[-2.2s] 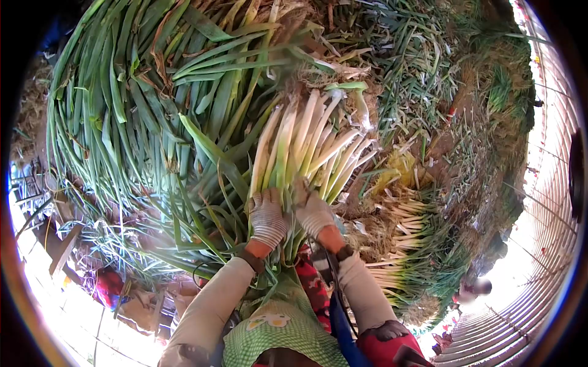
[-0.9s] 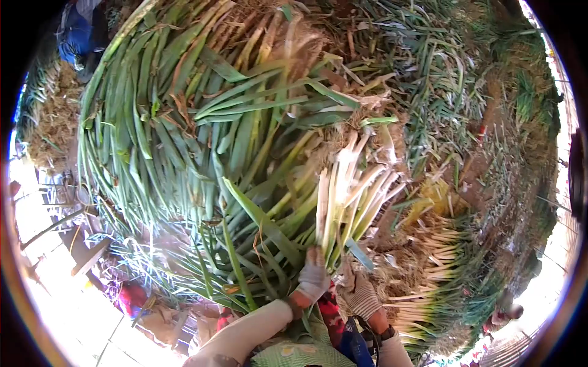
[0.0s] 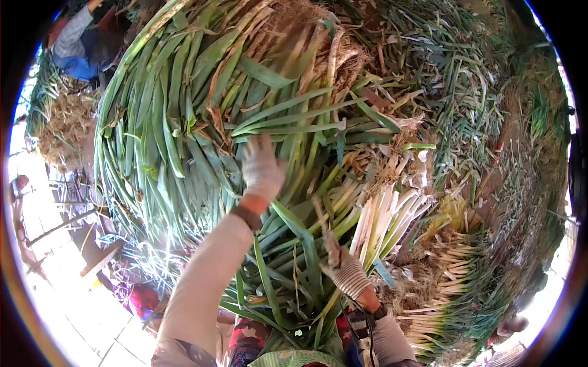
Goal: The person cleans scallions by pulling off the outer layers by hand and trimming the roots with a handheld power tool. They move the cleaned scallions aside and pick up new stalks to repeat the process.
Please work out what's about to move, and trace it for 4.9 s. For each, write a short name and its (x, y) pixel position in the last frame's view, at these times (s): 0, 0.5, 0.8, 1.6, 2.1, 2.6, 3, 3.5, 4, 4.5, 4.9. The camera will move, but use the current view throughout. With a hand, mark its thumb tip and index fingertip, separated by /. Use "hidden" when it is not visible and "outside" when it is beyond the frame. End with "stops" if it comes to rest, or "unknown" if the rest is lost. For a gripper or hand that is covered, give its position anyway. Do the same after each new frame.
handheld tool with long nozzle: (329, 240) (333, 237) (360, 252) (324, 229) (343, 240) (389, 269) (372, 226) (395, 269) (372, 302) (368, 301) (398, 246)
thick scallion with roots: (308, 138) (301, 140) (297, 192) (314, 181) (312, 188) (347, 192) (346, 183) (392, 260) (362, 273) (361, 276) (365, 260)
left hand: (281, 162)/(261, 137) (275, 174)/(261, 160) (273, 243)/(274, 228) (304, 227)/(302, 206) (297, 210)/(295, 193) (346, 233)/(331, 210) (350, 228)/(332, 202) (365, 312)/(365, 260) (338, 320)/(345, 294) stops
right hand: (323, 265)/(338, 254) (328, 260)/(344, 253) (350, 277)/(365, 257) (318, 248)/(332, 245) (334, 263)/(349, 256) (379, 294)/(392, 280) (373, 235)/(377, 235) (384, 289)/(396, 277) (368, 315)/(376, 307) (362, 311)/(374, 300) (390, 258)/(397, 256)

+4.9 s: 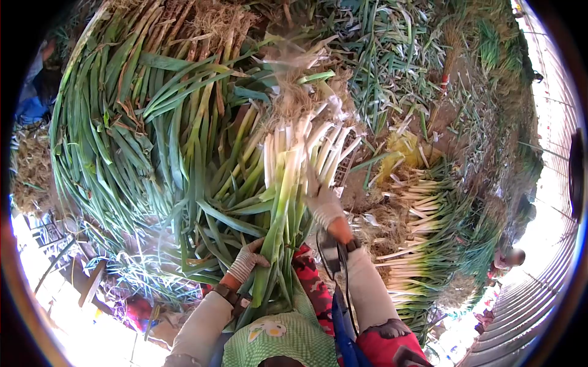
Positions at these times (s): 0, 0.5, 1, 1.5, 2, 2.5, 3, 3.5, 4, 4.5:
handheld tool with long nozzle: (311, 179) (288, 193) (252, 177) (290, 242) (294, 240) (295, 198) (306, 170) (275, 191) (263, 190) (312, 202)
thick scallion with roots: (283, 202) (289, 204) (287, 186) (287, 186) (287, 186) hidden hidden hidden hidden hidden
leafy scallion: (210, 124) (210, 124) (203, 122) (257, 172) (275, 198) (277, 192) (298, 196) (299, 186) stops
long scallion: hidden hidden hidden hidden hidden hidden hidden (212, 119) (223, 112) (240, 139)
left hand: (267, 266)/(271, 240) (282, 265)/(274, 242) (204, 154)/(193, 139) (264, 213)/(247, 185) (280, 230)/(268, 214) (279, 232)/(264, 208) (300, 234)/(288, 210) (274, 214)/(273, 209) (224, 136)/(216, 127) (225, 217)/(225, 177)
right hand: (305, 193)/(318, 191) (278, 212)/(294, 196) (241, 197)/(256, 195) (282, 259)/(297, 247) (291, 256)/(308, 246) (294, 214)/(307, 209) (303, 186)/(317, 182) (268, 213)/(284, 195) (255, 208)/(268, 195) (297, 224)/(314, 204)

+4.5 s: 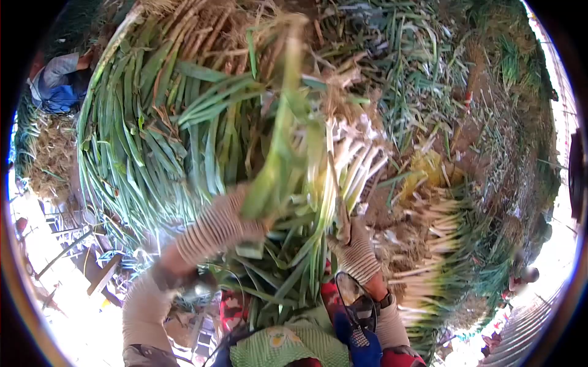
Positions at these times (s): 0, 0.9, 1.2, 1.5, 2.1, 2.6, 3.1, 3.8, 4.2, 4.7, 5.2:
handheld tool with long nozzle: (342, 218) (322, 256) (330, 226) (320, 250) (322, 215) (315, 194) (283, 203) (342, 225) (325, 250) (328, 245) (323, 258)
long scallion: (280, 156) (307, 208) (306, 210) (307, 211) (306, 207) (306, 207) (323, 199) stops
scallion pair with roots: hidden hidden hidden hidden hidden (234, 137) (234, 128) (294, 166) (308, 205) stops
left hand: (267, 229)/(267, 192) (288, 262)/(284, 239) (288, 263)/(285, 240) (290, 269)/(284, 244) (287, 277)/(288, 260) (276, 263)/(271, 250) (242, 158)/(224, 139) (299, 178)/(281, 168) (307, 233)/(300, 216) stops
right hand: (327, 238)/(343, 220) (315, 273)/(333, 260) (321, 240)/(340, 233) (314, 264)/(330, 255) (319, 227)/(328, 223) (302, 215)/(317, 205) (276, 222)/(292, 216) (328, 247)/(343, 229) (319, 265)/(335, 257) (316, 261)/(335, 252) (318, 272)/(333, 267)

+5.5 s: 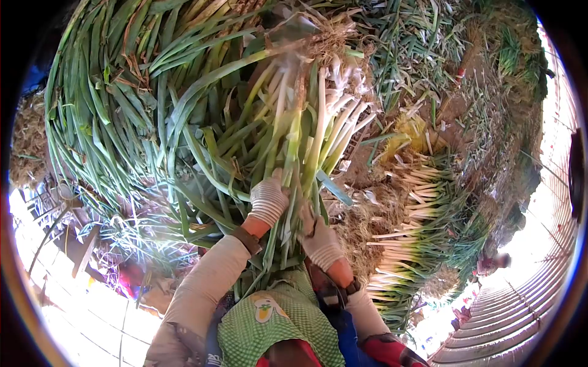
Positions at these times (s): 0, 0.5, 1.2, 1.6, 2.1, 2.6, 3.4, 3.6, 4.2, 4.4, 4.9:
handheld tool with long nozzle: (306, 216) (310, 187) (322, 134) (334, 157) (306, 220) (333, 214) (297, 246) (307, 238) (298, 246) (303, 244) (311, 245)
scallion pair with roots: (289, 158) (291, 153) (295, 159) (306, 173) (307, 171) (307, 171) (307, 171) (307, 171) (307, 171) (307, 171) hidden
scallion with curved leaves: (219, 72) (219, 72) (219, 72) (219, 72) (219, 72) (274, 147) (280, 183) (279, 190) (276, 192) (272, 189) (288, 186)
left hand: (286, 190)/(277, 175) (288, 197)/(279, 178) (287, 214)/(281, 194) (296, 222)/(288, 207) (236, 96)/(226, 68) (268, 179)/(253, 146) (280, 202)/(266, 181) (277, 214)/(267, 182) (264, 200)/(268, 188) (262, 193)/(263, 179) (277, 189)/(279, 172)
right hand: (300, 234)/(317, 225) (305, 200)/(320, 191) (315, 150)/(328, 147) (318, 177)/(333, 171) (305, 238)/(318, 223) (320, 231)/(335, 217) (292, 267)/(307, 256) (297, 259)/(313, 246) (295, 265)/(309, 253) (297, 264)/(312, 248) (309, 263)/(319, 252)

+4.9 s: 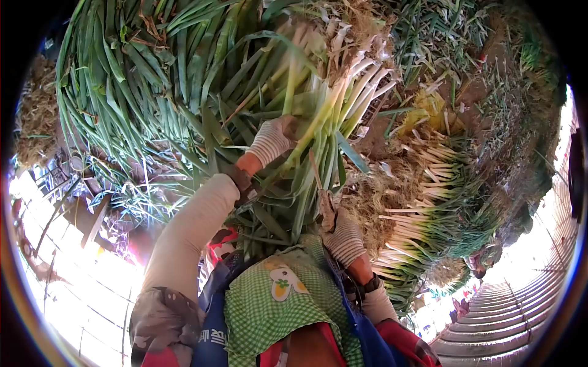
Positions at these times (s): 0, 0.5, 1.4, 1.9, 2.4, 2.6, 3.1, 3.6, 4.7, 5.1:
handheld tool with long nozzle: (325, 206) (338, 206) (286, 86) (285, 114) (353, 124) (323, 147) (295, 124) (316, 158) (317, 141) (314, 141)
scallion with curved leaves: (305, 139) (312, 118) (328, 77) hidden hidden hidden hidden hidden hidden hidden
thin scallion: hidden (227, 44) outside (219, 59) (290, 71) (280, 106) (266, 96) (295, 108) (300, 108) (296, 111)
left hand: (294, 143)/(297, 127) (304, 150)/(306, 131) (181, 32)/(178, 12) (253, 71)/(256, 59) (295, 96)/(285, 62) (257, 130)/(266, 122) (273, 115)/(263, 95) (287, 131)/(285, 105) (292, 141)/(287, 119) (285, 141)/(282, 114)
right hand: (322, 224)/(333, 214) (326, 224)/(345, 212) (271, 108)/(290, 98) (286, 139)/(303, 108) (338, 138)/(356, 123) (315, 172)/(328, 152) (289, 143)/(312, 131) (305, 181)/(329, 171) (306, 160)/(329, 155) (303, 164)/(329, 154)

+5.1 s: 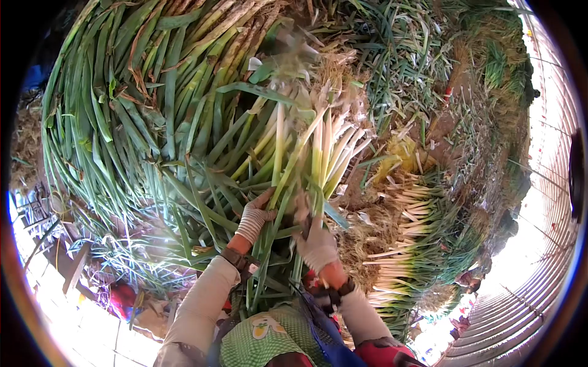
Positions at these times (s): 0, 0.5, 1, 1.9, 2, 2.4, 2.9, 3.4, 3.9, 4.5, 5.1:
handheld tool with long nozzle: (303, 211) (309, 199) (332, 169) (287, 155) (249, 163) (262, 135) (287, 223) (294, 220) (279, 188) (287, 214) (300, 227)
thin scallion: (283, 182) (280, 185) (279, 176) (306, 165) stops
yellow-green scallion: hidden hidden (217, 101) (217, 101) (217, 101) (212, 99) (262, 175) (267, 188) (265, 191) (263, 181) (273, 217)
left hand: (275, 212)/(270, 186) (274, 215)/(268, 189) (271, 215)/(262, 193) (271, 185)/(270, 172) (223, 128)/(215, 116) (211, 117)/(195, 106) (272, 222)/(249, 205) (280, 240)/(255, 220) (275, 236)/(250, 211) (260, 228)/(256, 216) (279, 270)/(270, 252)
right hand: (295, 234)/(317, 222) (299, 223)/(319, 213) (320, 188)/(341, 182) (268, 180)/(285, 172) (249, 193)/(262, 177) (249, 157)/(265, 154) (284, 249)/(303, 240) (288, 249)/(307, 237) (275, 208)/(295, 198) (283, 242)/(302, 229) (295, 257)/(311, 236)

